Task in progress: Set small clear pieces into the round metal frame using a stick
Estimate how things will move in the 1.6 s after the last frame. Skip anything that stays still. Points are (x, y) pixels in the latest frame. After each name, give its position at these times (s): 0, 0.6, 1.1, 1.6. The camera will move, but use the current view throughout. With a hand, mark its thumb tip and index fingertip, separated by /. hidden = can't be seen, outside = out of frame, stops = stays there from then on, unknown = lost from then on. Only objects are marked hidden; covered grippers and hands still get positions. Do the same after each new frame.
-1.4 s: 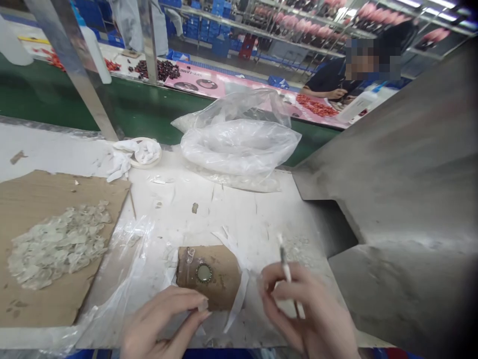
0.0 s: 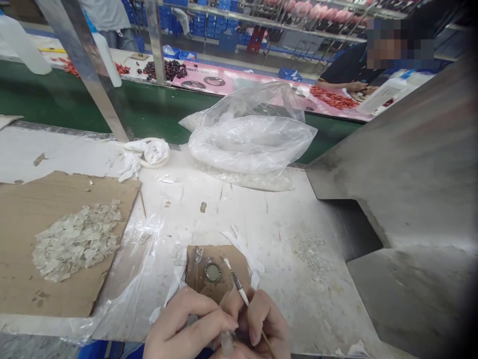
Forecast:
thin wooden stick with white tip: (250, 308) (265, 291) (256, 302) (255, 312)
small clear plastic piece: (226, 340) (167, 258) hidden hidden
right hand: (229, 350)/(254, 340) (250, 293)/(240, 291) (233, 276)/(227, 274) (234, 284)/(231, 295)

